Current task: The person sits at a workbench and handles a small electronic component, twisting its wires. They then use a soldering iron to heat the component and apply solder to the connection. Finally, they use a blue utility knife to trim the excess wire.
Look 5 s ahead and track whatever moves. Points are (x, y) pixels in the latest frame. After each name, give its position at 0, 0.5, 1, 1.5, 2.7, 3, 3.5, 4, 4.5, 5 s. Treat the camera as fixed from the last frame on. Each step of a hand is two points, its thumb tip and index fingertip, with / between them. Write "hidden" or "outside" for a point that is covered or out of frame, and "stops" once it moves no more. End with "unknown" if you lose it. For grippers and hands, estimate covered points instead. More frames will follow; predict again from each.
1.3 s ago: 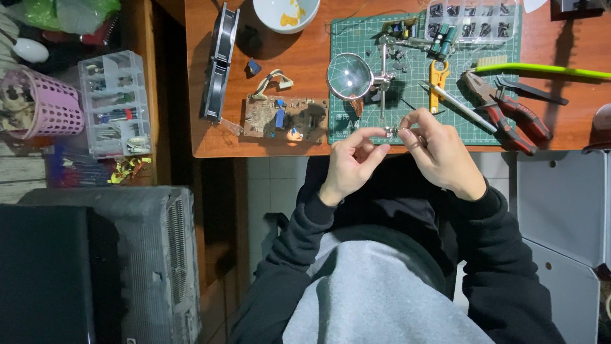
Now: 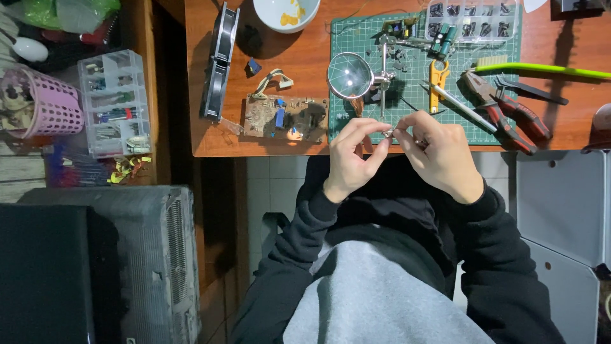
small shiny metal connector: (390, 133) (382, 137) (383, 137) (380, 136) (388, 118) stops
left hand: (387, 139)/(389, 126) (384, 139)/(387, 131) (385, 141)/(386, 129) (380, 139)/(381, 130) (384, 134)/(371, 109) (386, 125)/(378, 102) (380, 122)/(386, 108) (382, 119)/(391, 105) stops
right hand: (405, 130)/(401, 130) (400, 133)/(399, 134) (393, 135)/(398, 138) (390, 140)/(386, 131) (398, 122)/(394, 117) (395, 119)/(394, 114) (396, 120)/(394, 114) (396, 119)/(395, 112) stops

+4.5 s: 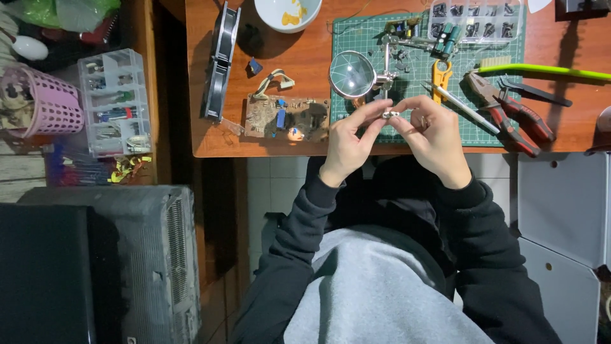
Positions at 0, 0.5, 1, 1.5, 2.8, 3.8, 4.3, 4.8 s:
right hand: (393, 117)/(395, 111) (394, 119)/(396, 112) (393, 117)/(394, 111) (393, 116)/(395, 110) (394, 117)/(397, 108) (426, 106)/(417, 106) (426, 110)/(417, 109) (424, 110)/(416, 109)

